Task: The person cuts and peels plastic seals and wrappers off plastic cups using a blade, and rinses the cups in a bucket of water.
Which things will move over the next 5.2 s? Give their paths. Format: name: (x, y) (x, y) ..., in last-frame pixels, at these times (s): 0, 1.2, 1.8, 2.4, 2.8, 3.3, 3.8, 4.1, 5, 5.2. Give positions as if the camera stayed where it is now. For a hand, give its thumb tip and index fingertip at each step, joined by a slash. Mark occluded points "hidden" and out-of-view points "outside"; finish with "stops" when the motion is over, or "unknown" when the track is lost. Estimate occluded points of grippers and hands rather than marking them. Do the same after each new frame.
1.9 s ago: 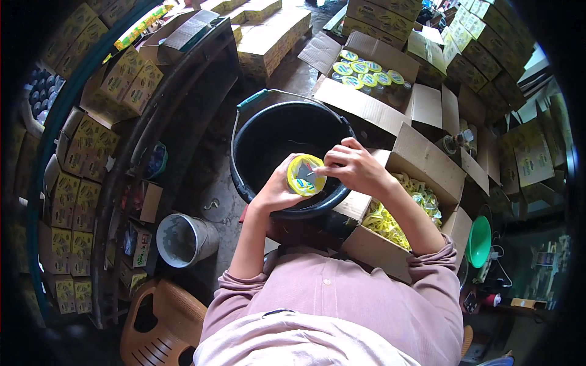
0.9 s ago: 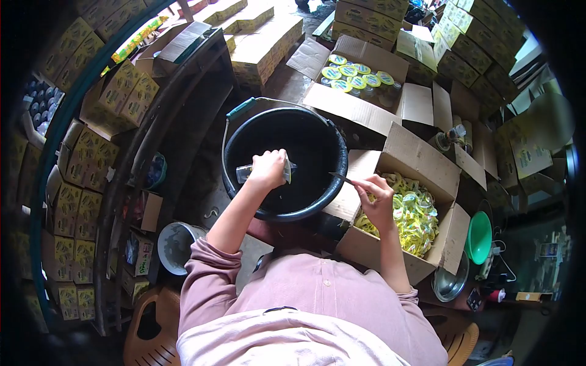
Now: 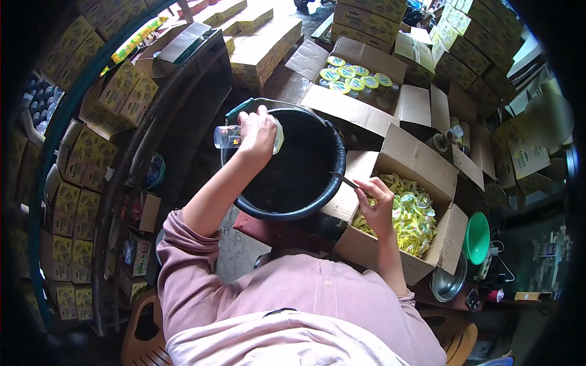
clear plastic cup with yellow rim: (247, 136) (254, 176) (256, 187) (300, 164) (305, 168) (302, 165) (300, 166) (300, 164) (292, 176) (296, 166)
small metal blade: (346, 180) (360, 180) (359, 178) (342, 162) (322, 160) (323, 160) (312, 156) (312, 162) (316, 134) (326, 131)
left hand: (259, 137)/(262, 125) (268, 189)/(260, 169) (269, 203)/(256, 185) (310, 179)/(300, 148) (312, 181)/(300, 152) (308, 179)/(297, 158) (308, 179)/(303, 155) (307, 179)/(303, 156) (293, 188)/(304, 165) (305, 178)/(290, 142)
right hand: (357, 190)/(355, 181) (368, 190)/(369, 180) (366, 189)/(368, 178) (349, 177)/(350, 166) (342, 170)/(336, 163) (337, 171)/(329, 162) (331, 170)/(323, 157) (330, 164)/(322, 148) (310, 158)/(302, 140) (317, 152)/(308, 136)

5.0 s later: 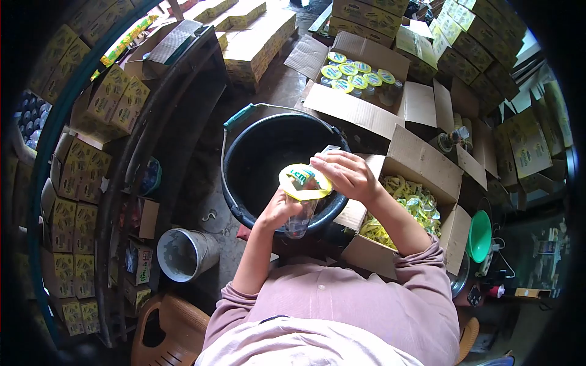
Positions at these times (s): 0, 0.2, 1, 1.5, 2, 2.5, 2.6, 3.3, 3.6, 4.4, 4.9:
clear plastic cup with yellow rim: (302, 195) (306, 184) (309, 180) (324, 194) (413, 227) (452, 248) (457, 250) (463, 263) (460, 258) (460, 251) (460, 263)
small metal blade: (328, 151) (338, 147) (348, 165) (355, 178) hidden hidden hidden (485, 234) (485, 230) (485, 229) (481, 227)
left hand: (304, 210)/(313, 181) (317, 199)/(298, 157) (320, 197)/(310, 165) (332, 218)/(331, 180) (409, 244)/(414, 209) (449, 263)/(455, 236) (455, 265)/(461, 239) (465, 272)/(467, 259) (463, 256)/(467, 247) (466, 267)/(466, 241) (459, 268)/(467, 260)
right hand: (321, 176)/(313, 159) (328, 168)/(320, 153) (333, 175)/(323, 160) (361, 187)/(358, 174) (440, 231)/(448, 218) (468, 252)/(480, 245) (472, 254)/(483, 246) (476, 245)/(484, 237) (475, 241)/(484, 232) (474, 240)/(484, 231) (475, 237)/(477, 235)

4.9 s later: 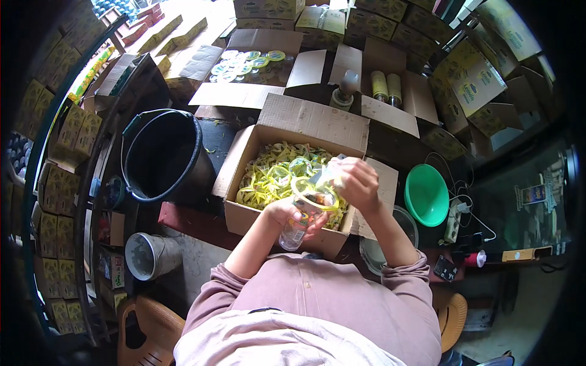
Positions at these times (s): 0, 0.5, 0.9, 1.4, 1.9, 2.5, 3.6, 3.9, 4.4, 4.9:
clear plastic cup with yellow rim: (305, 210) (295, 176) (297, 175) (297, 184) (301, 193) (299, 193) (297, 192) (291, 177) (297, 182) (304, 181)
small metal blade: (340, 159) (340, 167) (340, 174) (330, 181) (323, 166) (322, 172) (321, 167) (323, 179) (327, 175) (335, 166)
left hand: (295, 216)/(329, 208) (304, 202)/(295, 161) (303, 199)/(290, 156) (310, 209)/(295, 161) (311, 216)/(300, 171) (306, 216)/(302, 174) (306, 220)/(301, 171) (309, 202)/(296, 161) (313, 203)/(302, 163) (317, 206)/(309, 160)
right hand: (335, 175)/(333, 171) (347, 190)/(344, 158) (337, 182)/(342, 174) (327, 191)/(331, 184) (326, 183)/(327, 171) (325, 186)/(326, 177) (326, 184)/(326, 173) (323, 192)/(327, 181) (323, 189)/(328, 178) (335, 183)/(338, 172)

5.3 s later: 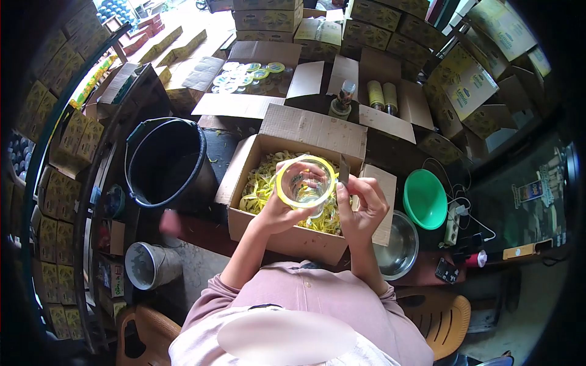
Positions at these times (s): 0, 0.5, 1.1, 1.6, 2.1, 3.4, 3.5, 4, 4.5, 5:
clear plastic cup with yellow rim: (306, 183) (296, 179) (303, 184) (310, 190) (311, 195) (315, 202) (316, 206) (312, 204) (311, 196) (315, 195)
small metal blade: (343, 171) (338, 174) (334, 183) (345, 176) (346, 179) (340, 180) (338, 183) (338, 185) stops
left hand: (317, 209)/(310, 165) (301, 198)/(292, 158) (317, 204)/(301, 165) (321, 211)/(312, 172) (322, 218)/(317, 178) (313, 227)/(317, 185) (315, 231)/(320, 188) (317, 228)/(320, 185) (317, 219)/(311, 177) (324, 218)/(318, 179)
right hand: (342, 187)/(345, 178) (339, 186)/(342, 174) (333, 196)/(337, 187) (342, 190)/(346, 180) (344, 192)/(348, 182) (341, 195)/(344, 185) stops

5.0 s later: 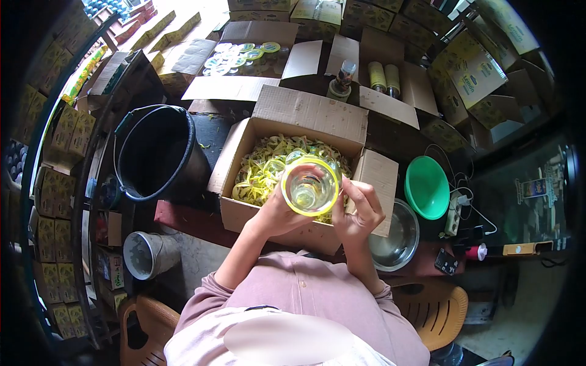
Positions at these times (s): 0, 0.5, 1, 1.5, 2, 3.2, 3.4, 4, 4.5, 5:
clear plastic cup with yellow rim: (309, 188) (308, 192) (305, 188) (300, 185) (303, 185) (298, 174) (298, 181) (303, 189) (304, 189) (311, 189)
small metal blade: (340, 178) (338, 173) (334, 167) (331, 176) (337, 171) (328, 166) (328, 163) (331, 169) (331, 166) (338, 170)
left hand: (320, 212)/(314, 169) (316, 217)/(318, 176) (315, 214)/(315, 171) (316, 210)/(309, 167) (313, 210)/(305, 163) (309, 201)/(298, 157) (309, 204)/(303, 162) (311, 212)/(312, 171) (317, 211)/(307, 166) (313, 209)/(313, 169)
right hand: (338, 188)/(341, 177) (335, 189)/(339, 178) (335, 184)/(338, 172) (328, 193)/(334, 182) (336, 189)/(341, 177) (328, 183)/(329, 169) (330, 182)/(330, 167) (332, 186)/(335, 174) (331, 184)/(334, 169) (337, 185)/(339, 169)

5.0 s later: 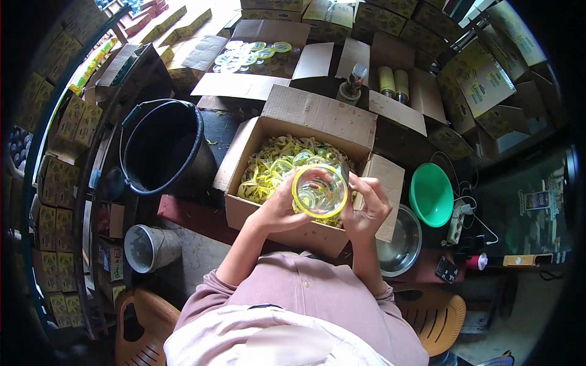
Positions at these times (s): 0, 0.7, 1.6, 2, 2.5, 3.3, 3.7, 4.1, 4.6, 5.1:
clear plastic cup with yellow rim: (319, 191) (310, 185) (312, 194) (313, 198) (307, 199) (293, 188) (298, 189) (295, 193) (245, 199) (181, 178)
small metal blade: (347, 174) (342, 183) (342, 180) (340, 179) (343, 177) (356, 210) (357, 217) (360, 216) (345, 226) (345, 226)
left hand: (320, 212)/(322, 171) (320, 211)/(315, 161) (322, 222)/(322, 171) (319, 228)/(325, 180) (309, 228)/(320, 179) (296, 209)/(300, 161) (311, 217)/(301, 162) (304, 215)/(291, 165) (247, 216)/(240, 184) (189, 177)/(187, 152)
right hand: (345, 188)/(348, 173) (339, 195)/(344, 184) (341, 196)/(345, 184) (341, 195)/(344, 182) (341, 188)/(347, 175) (354, 213)/(369, 190) (357, 221)/(369, 198) (354, 217)/(370, 198) (271, 196)/(265, 172) (231, 230)/(250, 175)

